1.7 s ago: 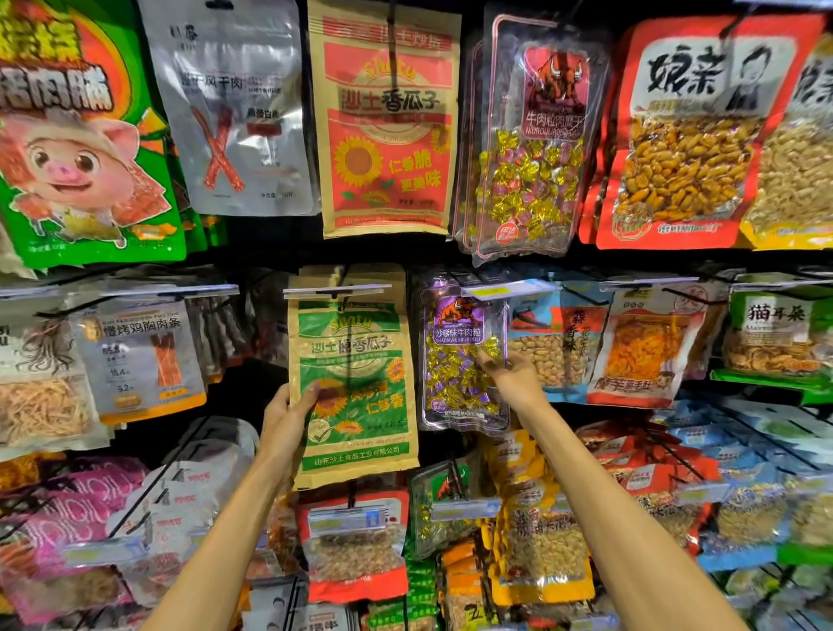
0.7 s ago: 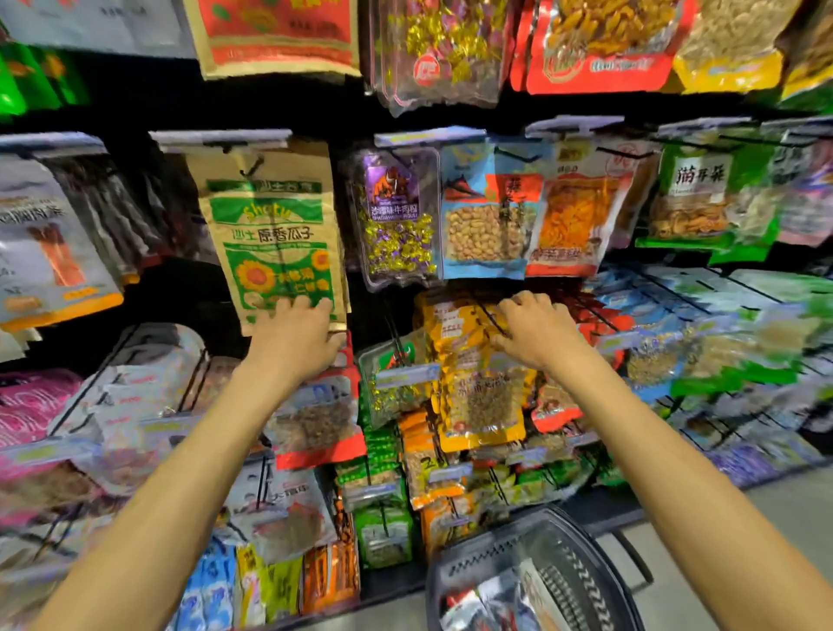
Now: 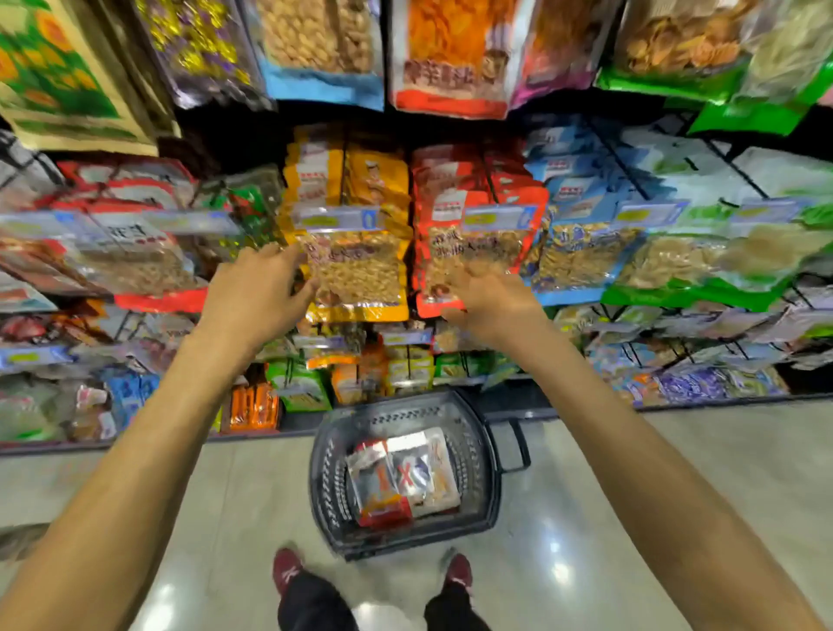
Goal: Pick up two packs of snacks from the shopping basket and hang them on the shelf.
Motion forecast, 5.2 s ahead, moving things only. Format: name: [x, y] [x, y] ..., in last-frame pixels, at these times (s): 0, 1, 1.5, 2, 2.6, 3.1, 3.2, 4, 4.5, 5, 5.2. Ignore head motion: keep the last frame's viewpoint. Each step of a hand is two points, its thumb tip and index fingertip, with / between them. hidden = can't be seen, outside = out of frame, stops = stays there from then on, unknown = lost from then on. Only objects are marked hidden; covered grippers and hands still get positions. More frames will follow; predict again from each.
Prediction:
silver and orange chicken strip pouch: [374, 476] [374, 476] [373, 472] [375, 469] [328, 454] [116, 530] outside hidden outside outside outside
silver jerky pouch with red X picture: [414, 468] [414, 468] [408, 463] [412, 462] [398, 434] [296, 389] [245, 394] outside outside outside outside
left hand: [316, 278]/[296, 258] [356, 472]/[350, 464] [362, 479]/[356, 480] [371, 478]/[371, 474] [320, 470]/[324, 473] [90, 542]/[121, 540] outside/[20, 597] outside outside outside outside
right hand: [447, 305]/[451, 270] [423, 461]/[426, 449] [416, 468]/[427, 456] [414, 466]/[424, 464] [407, 432]/[416, 419] [324, 387]/[317, 374] [285, 390]/[279, 376] outside outside outside outside

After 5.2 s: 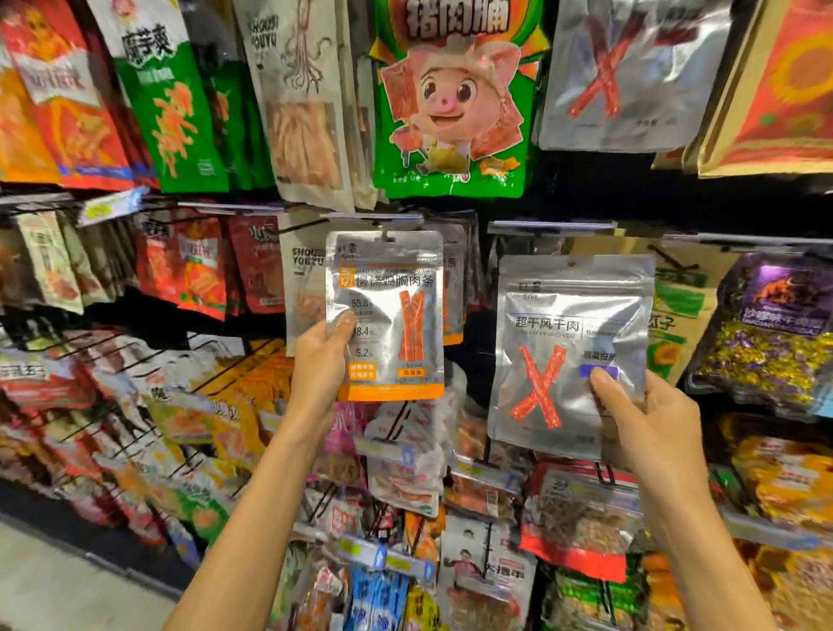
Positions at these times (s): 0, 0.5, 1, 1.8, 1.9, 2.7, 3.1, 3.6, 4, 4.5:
silver and orange chicken strip pouch: [385, 316] [393, 313] [398, 309] [408, 296] [410, 297] [410, 305] stops
silver jerky pouch with red X picture: [570, 355] [546, 343] [533, 336] [528, 306] stops
left hand: [353, 312]/[365, 334] [361, 308]/[372, 309] [368, 301]/[378, 298] [384, 288]/[396, 299] [385, 293]/[398, 301] [379, 380]/[356, 351] [461, 479]/[432, 441] outside/[734, 576] outside outside
right hand: [594, 366]/[586, 384] [556, 351]/[567, 386] [547, 343]/[557, 370] [543, 309]/[534, 314] [544, 311]/[535, 319] [567, 390]/[581, 364] [710, 518]/[716, 470] outside outside outside

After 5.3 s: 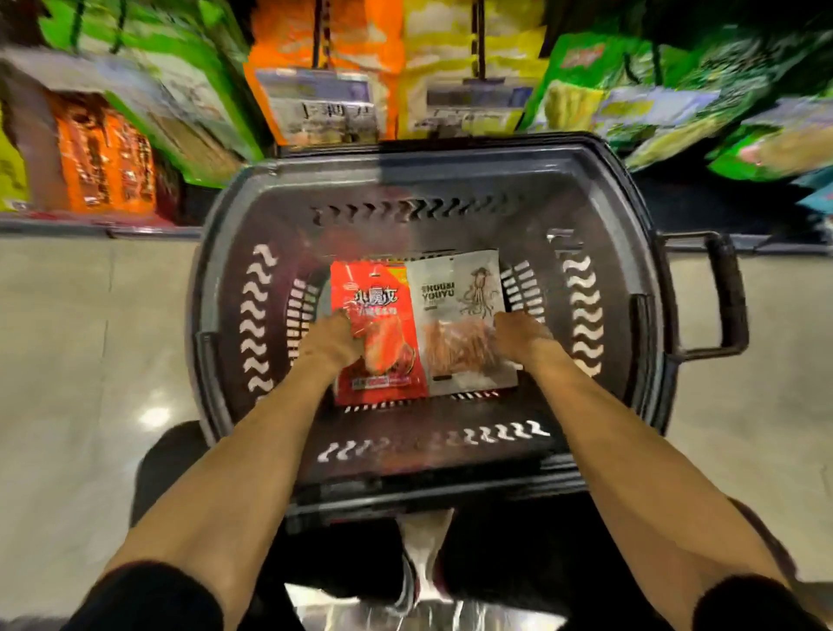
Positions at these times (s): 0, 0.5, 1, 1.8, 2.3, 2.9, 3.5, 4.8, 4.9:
left hand: [364, 337]/[345, 327] [377, 329]/[358, 329] [345, 331]/[354, 334] unknown

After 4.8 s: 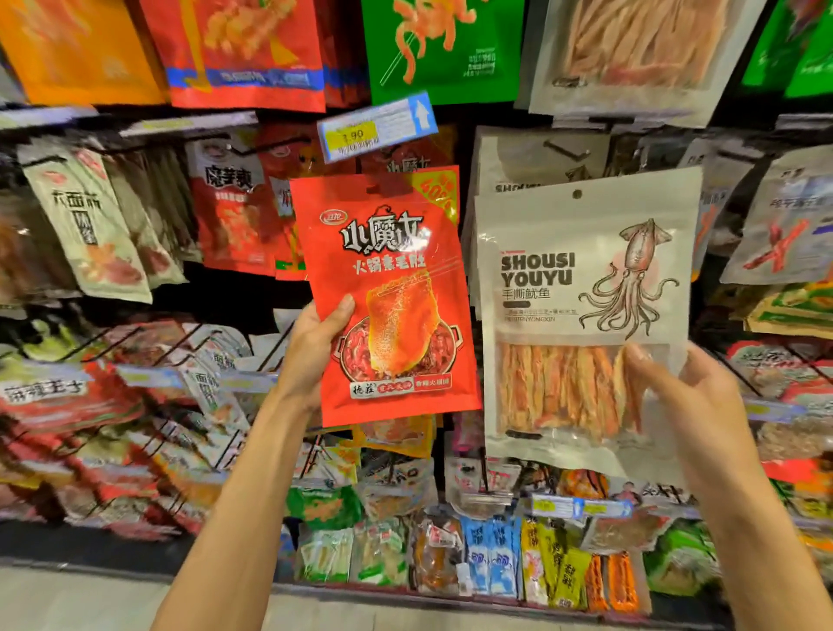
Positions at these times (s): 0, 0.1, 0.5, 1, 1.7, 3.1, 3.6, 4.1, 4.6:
red Xiaomonu hotpot snack pack: [387, 294] [384, 284] [388, 260] [383, 257] [390, 251] [401, 226] [391, 215] [391, 215] hidden
white shredded squid pack: [586, 323] [581, 316] [582, 302] [571, 286] [573, 291] [544, 248] [540, 234] stops
left hand: [352, 298]/[362, 282] [350, 290]/[360, 274] [354, 268]/[365, 254] [357, 260]/[368, 248] [368, 252]/[377, 243] [384, 217]/[377, 212] [369, 277]/[354, 261] [591, 357]/[563, 322] outside
right hand: [629, 347]/[620, 327] [622, 343]/[614, 326] [618, 327]/[611, 312] [616, 304]/[608, 295] [619, 304]/[614, 286] [573, 255]/[566, 248] [586, 298]/[604, 294] [819, 411]/[823, 371] outside

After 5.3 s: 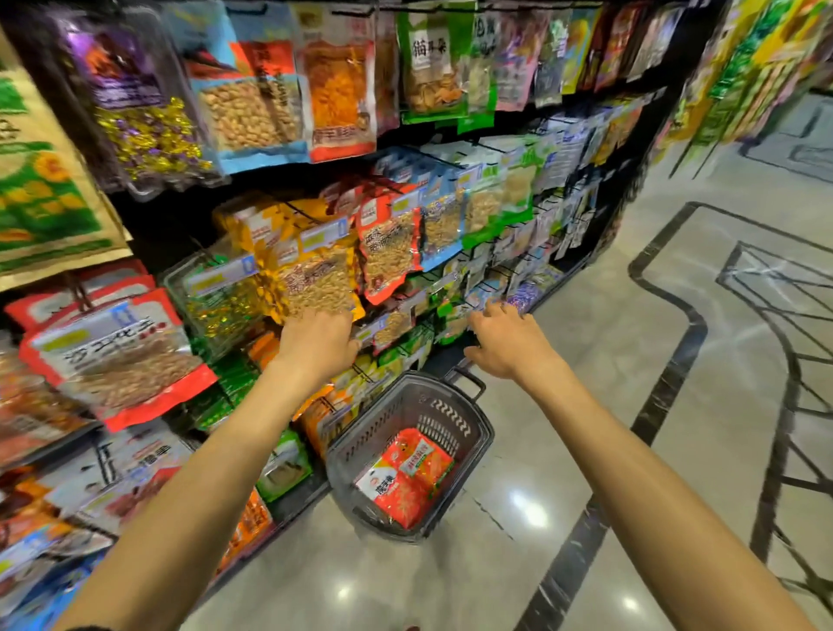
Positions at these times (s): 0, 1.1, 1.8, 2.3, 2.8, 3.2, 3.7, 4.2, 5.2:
red and white konjac snack pack: [391, 492] [391, 492] [391, 492] [395, 489] [392, 481] [382, 453] [384, 469] outside hidden
red spicy strip pack with alien picture: [419, 459] [419, 459] [419, 459] [420, 457] [422, 444] [421, 405] [403, 360] [267, 504] hidden
left hand: [359, 339]/[340, 325] [410, 434]/[397, 438] [395, 494]/[389, 500] [397, 490]/[390, 499] [399, 487]/[397, 488] [395, 461]/[388, 467] [408, 488]/[394, 490] outside unknown
right hand: [466, 346]/[477, 319] [455, 389]/[452, 388] [433, 451]/[433, 446] [428, 456]/[430, 446] [429, 448]/[428, 445] [427, 405]/[427, 404] [414, 358]/[406, 354] [302, 474]/[289, 470] unknown

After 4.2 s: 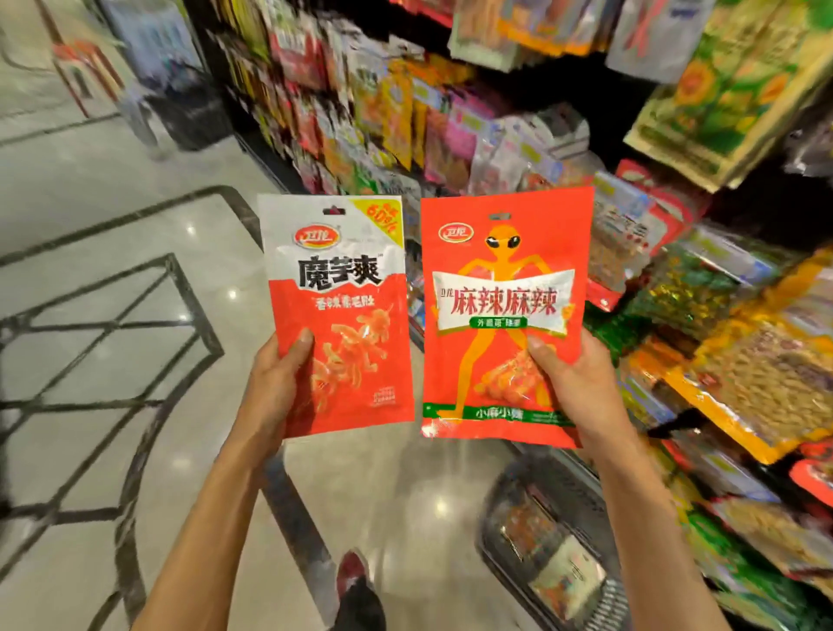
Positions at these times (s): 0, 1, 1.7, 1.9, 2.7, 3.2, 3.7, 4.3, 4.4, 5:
red and white konjac snack pack: [338, 314] [138, 20] outside outside outside outside outside outside outside outside
red spicy strip pack with alien picture: [504, 315] [322, 89] [300, 26] [292, 6] outside outside outside outside outside outside
left hand: [309, 332]/[324, 326] [163, 79]/[183, 85] [204, 18]/[219, 27] outside/[223, 4] outside outside outside outside outside outside
right hand: [528, 341]/[530, 324] [321, 93]/[324, 80] [293, 22]/[299, 18] [284, 1]/outside outside outside outside outside outside outside

